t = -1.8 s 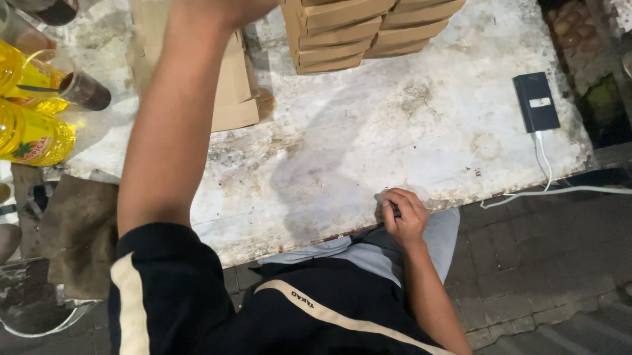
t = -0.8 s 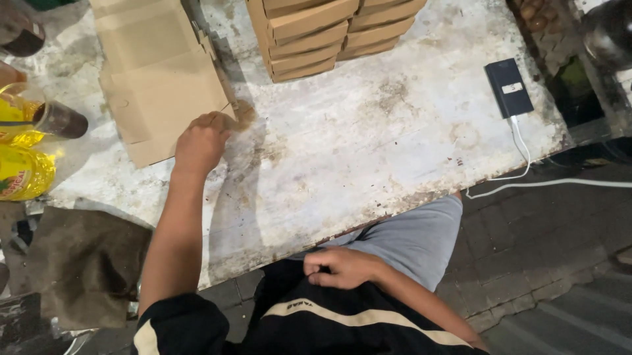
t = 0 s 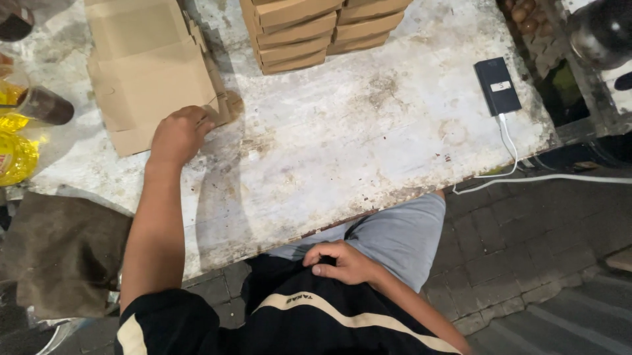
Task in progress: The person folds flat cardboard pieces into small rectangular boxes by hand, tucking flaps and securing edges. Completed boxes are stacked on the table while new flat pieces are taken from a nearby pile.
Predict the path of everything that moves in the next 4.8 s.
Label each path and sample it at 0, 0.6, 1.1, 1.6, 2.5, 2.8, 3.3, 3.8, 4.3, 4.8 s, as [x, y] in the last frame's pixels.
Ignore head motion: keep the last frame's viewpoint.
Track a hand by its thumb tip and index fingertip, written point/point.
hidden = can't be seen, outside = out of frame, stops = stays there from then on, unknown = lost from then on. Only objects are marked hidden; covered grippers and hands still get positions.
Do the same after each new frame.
brown cardboard box blank: [146, 64] [121, 43] [245, 103] outside outside [175, 122] [397, 139] [408, 104] [401, 95] [396, 94]
flat brown cardboard sheet: hidden hidden [231, 48] [220, 106] [149, 40] stops
left hand: [212, 124]/[206, 116] [136, 135]/[142, 139] [191, 179]/[198, 186] [20, 247]/[29, 240] [81, 280]/[64, 258] [271, 262]/[270, 241] [374, 219]/[365, 220] [384, 175]/[379, 177] [381, 172]/[385, 169] [383, 176]/[391, 169]
right hand: [310, 270]/[305, 264] [310, 257]/[305, 253] [323, 228]/[318, 220] [285, 155]/[299, 130] [222, 111]/[223, 96] [324, 145]/[306, 144] [401, 198]/[404, 194] [411, 168]/[419, 162] [396, 180]/[421, 163] [395, 181]/[414, 163]

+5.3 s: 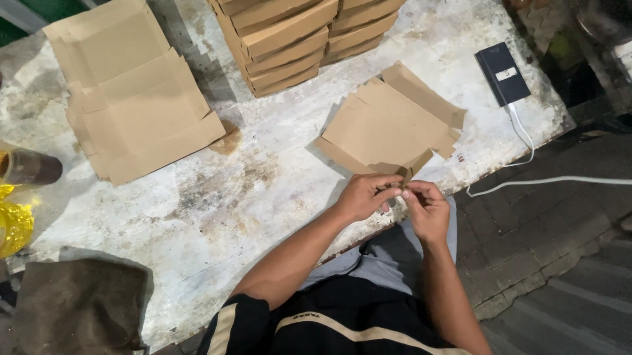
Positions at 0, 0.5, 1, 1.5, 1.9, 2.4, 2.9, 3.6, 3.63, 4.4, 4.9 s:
brown cardboard box blank: [393, 123] [392, 126] [455, 126] [423, 124] [422, 121] [413, 119] [407, 119] [420, 111] [417, 112] [425, 120] [407, 131]
left hand: [392, 187]/[399, 175] [393, 186]/[393, 177] [365, 154]/[361, 147] [374, 161]/[362, 176] [373, 161]/[365, 176] [374, 164]/[370, 166] [387, 179]/[383, 181] [387, 179]/[388, 182] [387, 178]/[388, 182] [387, 187]/[380, 180] [354, 165]/[350, 164]
right hand: [405, 192]/[410, 182] [397, 197]/[408, 195] [434, 179]/[449, 169] [380, 193]/[400, 184] [377, 190]/[378, 186] [400, 183]/[404, 182] [408, 201]/[410, 208] [402, 183]/[404, 181] [402, 183]/[404, 180] [395, 189]/[391, 183] [424, 180]/[448, 163]

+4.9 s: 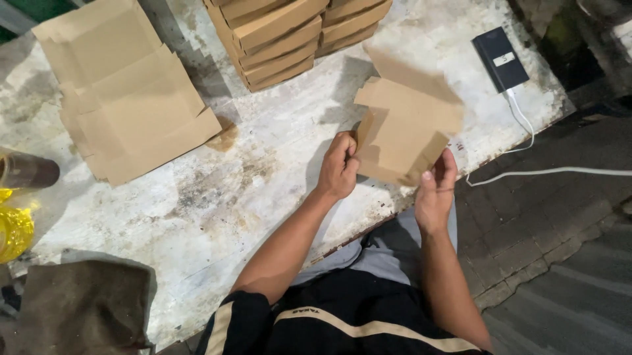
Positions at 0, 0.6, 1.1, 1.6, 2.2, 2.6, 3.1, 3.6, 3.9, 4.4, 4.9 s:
brown cardboard box blank: [407, 120] [395, 120] [382, 133] [380, 133] [382, 130] [426, 147] [419, 129] [420, 140] [411, 145] [410, 148] [407, 141]
left hand: [354, 157]/[350, 156] [428, 157]/[427, 136] [400, 159]/[402, 160] [408, 171]/[411, 168] [401, 169]/[408, 166] [397, 167]/[384, 143] [388, 170]/[394, 167] [378, 173]/[385, 170] [381, 175]/[380, 169] [387, 178]/[386, 174] [389, 177]/[384, 171]
right hand: [425, 170]/[448, 151] [401, 174]/[438, 153] [416, 163]/[414, 168] [411, 161]/[412, 168] [407, 163]/[414, 160] [419, 166]/[424, 155] [422, 178]/[413, 165] [414, 165]/[418, 167] [396, 170]/[405, 156] [403, 170]/[406, 151] [395, 167]/[402, 149]

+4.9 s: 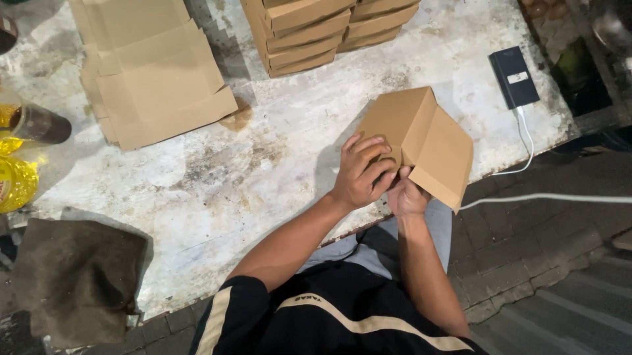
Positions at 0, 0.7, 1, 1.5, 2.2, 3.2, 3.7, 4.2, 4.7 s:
brown cardboard box blank: [417, 140] [415, 143] [416, 144] [418, 139] [418, 136] [417, 142] [383, 150] [378, 164] [388, 177]
left hand: [397, 172]/[392, 167] [395, 166]/[390, 164] [395, 167]/[393, 164] [400, 173]/[403, 170] [400, 174]/[409, 164] [392, 161]/[402, 152] [342, 122]/[353, 119] [349, 130]/[362, 111] [369, 146]/[378, 136]
right hand: [401, 166]/[410, 149] [401, 171]/[415, 159] [405, 171]/[412, 156] [419, 170]/[405, 155] [402, 171]/[417, 153] [392, 189]/[408, 160] [432, 163]/[450, 143] [426, 168]/[425, 149] [450, 177]/[420, 168]

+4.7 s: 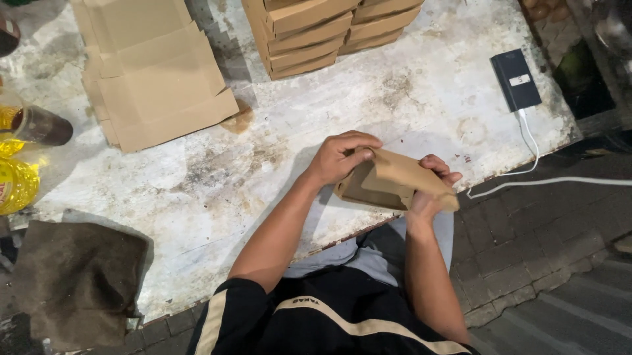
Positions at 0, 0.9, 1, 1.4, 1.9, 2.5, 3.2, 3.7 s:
brown cardboard box blank: [390, 180] [383, 134] [376, 140] [366, 139] stops
left hand: [371, 149]/[381, 139] [394, 186]/[387, 153] [400, 187]/[392, 162] [390, 175]/[396, 174] [390, 171]/[391, 176] [386, 172]/[386, 180] [388, 175]/[387, 181] [391, 180]/[393, 182]
right hand: [452, 180]/[422, 172] [414, 169]/[412, 166] [412, 170]/[409, 165] [397, 173]/[416, 164] [402, 178]/[409, 174] [396, 179]/[402, 178] stops

